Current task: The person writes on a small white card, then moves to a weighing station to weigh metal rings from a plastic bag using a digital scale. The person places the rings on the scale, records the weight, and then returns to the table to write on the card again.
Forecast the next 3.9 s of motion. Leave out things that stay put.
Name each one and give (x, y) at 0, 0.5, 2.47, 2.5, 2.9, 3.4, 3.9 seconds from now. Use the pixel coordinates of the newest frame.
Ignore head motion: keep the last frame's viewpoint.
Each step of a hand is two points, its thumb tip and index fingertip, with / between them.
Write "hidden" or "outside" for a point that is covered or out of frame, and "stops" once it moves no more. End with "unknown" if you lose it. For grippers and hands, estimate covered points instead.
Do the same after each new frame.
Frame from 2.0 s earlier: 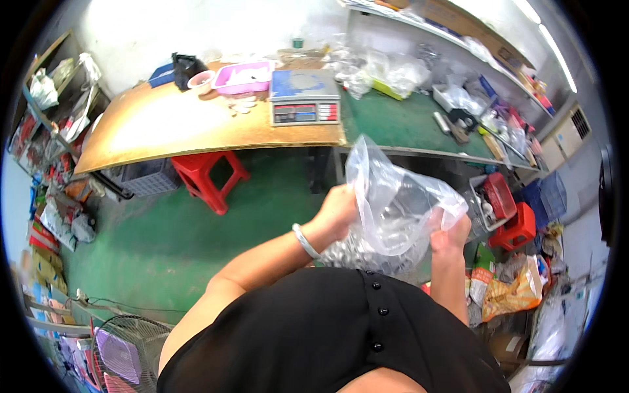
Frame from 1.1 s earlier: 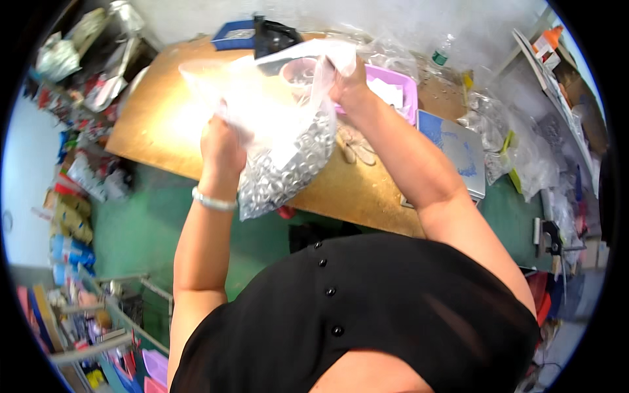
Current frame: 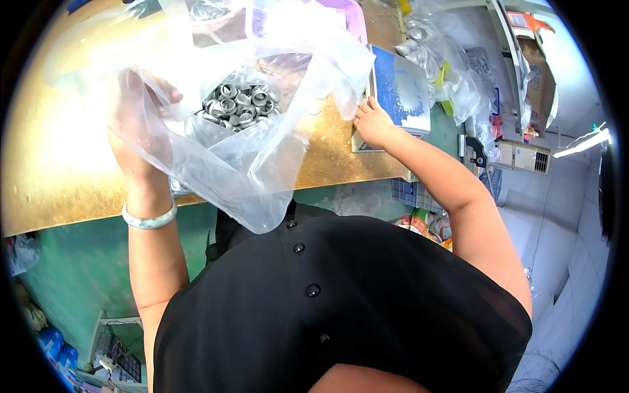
left hand: (131, 75)/(159, 85) (135, 169)/(131, 143) (235, 112)/(237, 78) (236, 115)/(239, 79) (230, 81)/(216, 72) (247, 85)/(240, 81) (211, 67)/(229, 67)
right hand: (361, 128)/(359, 119) (347, 122)/(344, 106) (353, 192)/(350, 186) (353, 194)/(350, 187) (353, 196)/(351, 189) (351, 190)/(349, 181) (385, 154)/(373, 145)

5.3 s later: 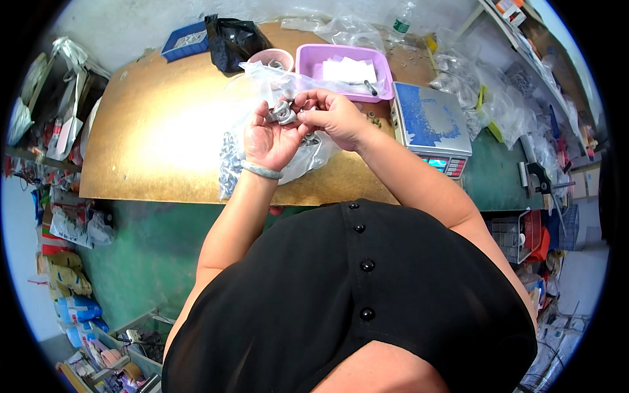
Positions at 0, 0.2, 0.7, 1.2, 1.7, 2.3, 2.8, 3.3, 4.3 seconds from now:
handful of silver metal rings: (282, 113) (282, 114) (279, 120) (291, 124) (291, 124) (262, 130) (258, 147) stops
handful of silver metal rings: hidden (307, 111) (327, 104) (324, 121) hidden hidden hidden hidden hidden
left hand: (264, 101)/(287, 95) (266, 102)/(286, 97) (267, 106)/(293, 105) (277, 105)/(308, 113) (274, 103)/(306, 109) (247, 118)/(261, 112) (242, 134)/(258, 127) stops
right hand: (303, 117)/(296, 104) (308, 107)/(299, 102) (320, 97)/(312, 88) (302, 110)/(294, 111) (302, 105)/(299, 109) (284, 114)/(273, 111) (301, 127)/(296, 125) (294, 125)/(294, 122) (283, 117)/(286, 111)

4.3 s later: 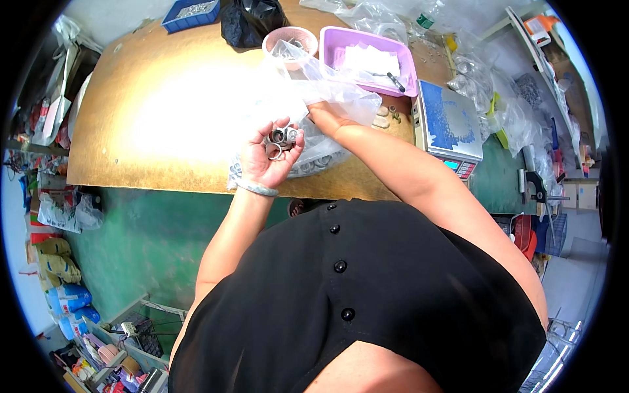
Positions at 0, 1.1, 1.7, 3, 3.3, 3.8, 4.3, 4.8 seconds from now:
handful of silver metal rings: (280, 141) (300, 135) (396, 134) (472, 145) (460, 150) (454, 111) (452, 107) (449, 110)
handful of silver metal rings: hidden (347, 117) (428, 121) (488, 144) hidden hidden hidden hidden
left hand: (266, 125)/(284, 119) (280, 116)/(307, 108) (381, 117)/(402, 112) (471, 128)/(481, 128) (450, 128)/(461, 130) (451, 103)/(457, 109) (449, 98)/(448, 98) (452, 102)/(448, 99)
right hand: (302, 102)/(302, 95) (353, 118)/(350, 112) (445, 105)/(429, 114) (486, 148)/(486, 141) (471, 147)/(473, 144) (458, 113)/(457, 106) (456, 107)/(454, 103) (454, 105)/(449, 100)

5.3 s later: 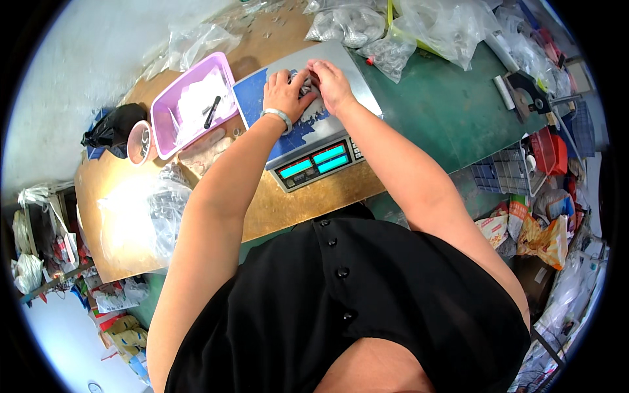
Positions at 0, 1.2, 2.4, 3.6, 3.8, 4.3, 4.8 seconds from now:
handful of silver metal rings: (303, 84) (270, 89) (282, 103) (263, 128) (264, 127) (297, 86) (300, 88)
left hand: (313, 94)/(307, 72) (264, 76)/(259, 72) (272, 85)/(282, 82) (254, 110)/(264, 103) (261, 108)/(265, 102) (304, 97)/(309, 84) (313, 99)/(304, 79)
right hand: (316, 64)/(308, 63) (302, 89)/(302, 77) (369, 101)/(364, 96) (379, 166)/(377, 144) (378, 170)/(376, 153) (379, 182)/(376, 167) (380, 186)/(377, 170)

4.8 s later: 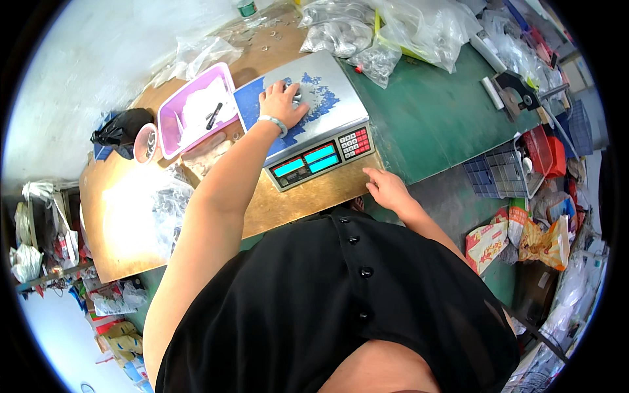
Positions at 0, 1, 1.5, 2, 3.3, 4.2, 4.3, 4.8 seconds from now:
left hand: (305, 105)/(297, 86) (216, 110)/(213, 108) (210, 116)/(204, 110) (245, 217)/(236, 210) (260, 230)/(253, 226) (262, 236)/(256, 232) (262, 237)/(255, 233) (168, 247)/(161, 242)
right hand: (370, 185)/(366, 171) (372, 204)/(371, 191) (368, 209)/(367, 198) (360, 183)/(361, 177) (358, 178)/(358, 167) (355, 200)/(354, 193) (354, 202)/(353, 194) (354, 206)/(352, 200)

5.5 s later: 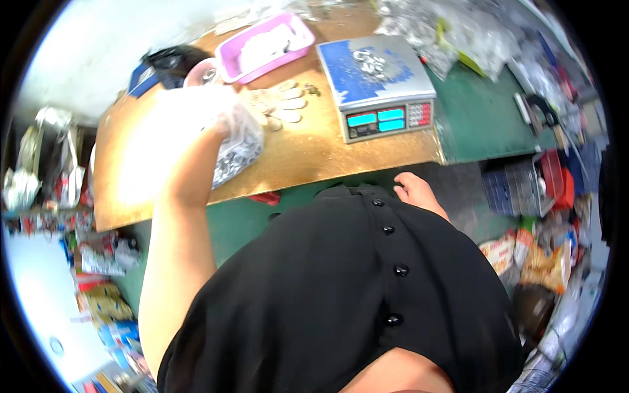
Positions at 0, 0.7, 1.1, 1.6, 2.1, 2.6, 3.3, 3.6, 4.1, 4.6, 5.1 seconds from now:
handful of silver metal rings: hidden hidden hidden (197, 116) (355, 81) (361, 76) (366, 83) stops
left hand: (236, 122)/(232, 120) (232, 127)/(229, 124) (232, 131)/(223, 128) (199, 113)/(197, 114) (351, 92)/(338, 85) (355, 90)/(341, 82) (350, 94)/(335, 85) (326, 96)/(308, 93) (337, 113)/(328, 99) (290, 145)/(283, 146) (214, 154)/(185, 144)
right hand: (397, 189)/(398, 182) (400, 195)/(401, 188) (411, 183)/(412, 176) (421, 174)/(421, 168) (426, 168)/(426, 162) (437, 176)/(437, 170) (431, 171)/(429, 165) (425, 169)/(424, 163) (387, 88)/(388, 66) (352, 73)/(350, 51) (229, 119)/(229, 102)

